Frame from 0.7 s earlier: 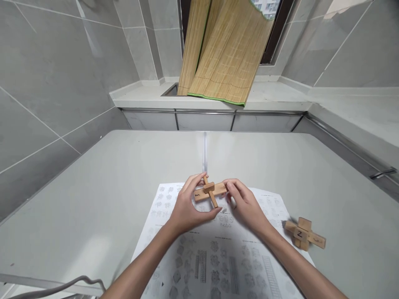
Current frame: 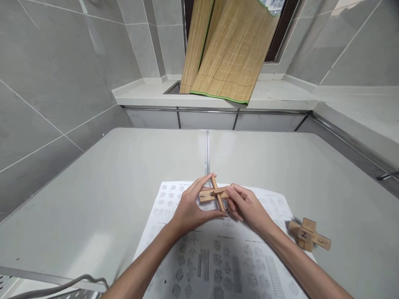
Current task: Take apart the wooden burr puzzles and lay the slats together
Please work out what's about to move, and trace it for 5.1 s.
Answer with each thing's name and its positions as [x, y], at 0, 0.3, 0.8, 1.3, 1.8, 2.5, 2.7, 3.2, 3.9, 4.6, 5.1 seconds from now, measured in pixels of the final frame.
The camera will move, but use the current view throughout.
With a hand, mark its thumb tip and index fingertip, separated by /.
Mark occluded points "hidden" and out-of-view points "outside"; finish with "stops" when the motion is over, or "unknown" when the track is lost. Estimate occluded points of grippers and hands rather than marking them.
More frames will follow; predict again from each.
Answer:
flat wooden slat with side-opening slot: [219, 199] [220, 202] [222, 198] [198, 179] [189, 183] [188, 182] [186, 184] [182, 189] stops
flat notched wooden slat: [213, 194] [213, 196] [217, 185] [223, 179] [223, 179] [219, 184] [218, 186] [216, 191] [219, 192] stops
flat wooden slat with closed slot: [218, 192] [220, 190] [222, 181] [227, 180] [227, 180] [224, 185] [222, 187] [222, 193] [237, 193] stops
left hand: [227, 217]/[216, 174] [227, 219]/[225, 183] [224, 205]/[228, 202] [200, 178]/[202, 180] [195, 182]/[196, 187] [191, 179]/[190, 180] [198, 179]/[199, 193] [210, 185]/[205, 203] [212, 185]/[204, 203] [210, 184]/[204, 199] [211, 185]/[205, 199]
right hand: [227, 186]/[233, 205] [226, 187]/[231, 203] [231, 181]/[235, 200] [235, 176]/[240, 195] [236, 176]/[239, 194] [233, 180]/[236, 198] [232, 182]/[236, 200] [233, 189]/[218, 189] [237, 186]/[233, 188] stops

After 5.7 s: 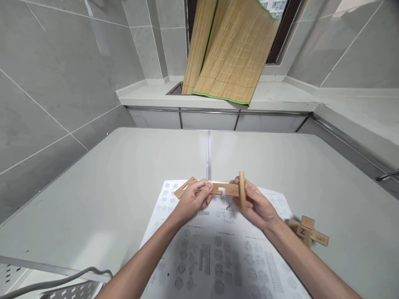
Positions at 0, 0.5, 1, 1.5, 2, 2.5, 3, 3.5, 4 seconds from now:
flat wooden slat with side-opening slot: [185, 187] [185, 187] [185, 187] [185, 187] [185, 187] [185, 187] [185, 187] [185, 187] [180, 179]
flat notched wooden slat: [223, 189] [214, 184] [215, 188] [215, 188] [216, 188] [216, 190] [221, 188] hidden hidden
flat wooden slat with closed slot: [242, 192] [236, 189] [229, 194] [227, 195] [226, 195] [225, 195] [222, 196] [213, 191] [195, 183]
left hand: [213, 182]/[207, 197] [210, 181]/[207, 190] [209, 190]/[203, 200] [213, 192]/[204, 203] [214, 192]/[212, 194] [214, 194]/[217, 190] [233, 209]/[235, 186] [215, 200]/[224, 190] [193, 193]/[200, 184]
right hand: [243, 183]/[236, 186] [233, 182]/[232, 174] [229, 181]/[231, 187] [230, 185]/[229, 187] [229, 184]/[229, 186] [229, 183]/[229, 185] [233, 183]/[229, 185] [230, 184]/[225, 183] [229, 188]/[225, 187]

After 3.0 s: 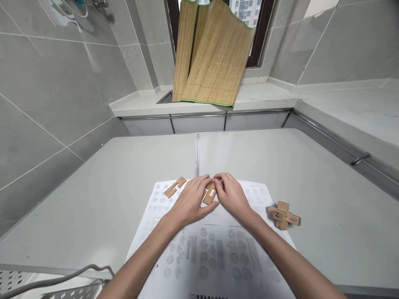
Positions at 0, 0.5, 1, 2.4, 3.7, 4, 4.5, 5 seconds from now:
flat wooden slat with side-opening slot: [175, 187] [175, 187] [168, 180] [162, 183] stops
flat notched wooden slat: [207, 186] hidden hidden [164, 192] stops
flat wooden slat with closed slot: [211, 194] [202, 190] [185, 184] [176, 189] stops
chunky wooden burr puzzle: [282, 216] [282, 216] [282, 216] [276, 213] [217, 180] [218, 182] stops
left hand: [217, 203]/[217, 182] [199, 196]/[208, 187] [180, 192]/[188, 184] [199, 177]/[199, 168] [225, 189]/[221, 168] [226, 192]/[222, 169] [225, 191]/[220, 167] [226, 193]/[222, 171]
right hand: [216, 180]/[214, 182] [213, 181]/[209, 180] [213, 185]/[210, 184] [284, 216]/[287, 219] [222, 185]/[224, 188] [228, 185]/[226, 184] [223, 182]/[223, 179] [223, 183]/[220, 179]

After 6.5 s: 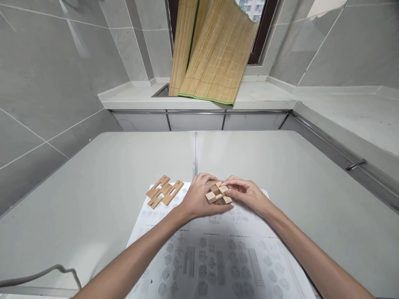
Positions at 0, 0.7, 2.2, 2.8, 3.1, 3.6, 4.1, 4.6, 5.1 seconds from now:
chunky wooden burr puzzle: [219, 194] [218, 196] [215, 196] [183, 196] [180, 198] stops
left hand: [231, 210]/[225, 190] [227, 206]/[221, 190] [225, 203]/[228, 189] [185, 207]/[188, 188] [138, 182]/[141, 179] [142, 186]/[143, 184] [144, 189]/[144, 185] stops
right hand: [226, 191]/[221, 189] [237, 174]/[230, 174] [224, 183]/[225, 183] [226, 189]/[226, 189] [227, 189]/[227, 190] [225, 186]/[225, 190] stops

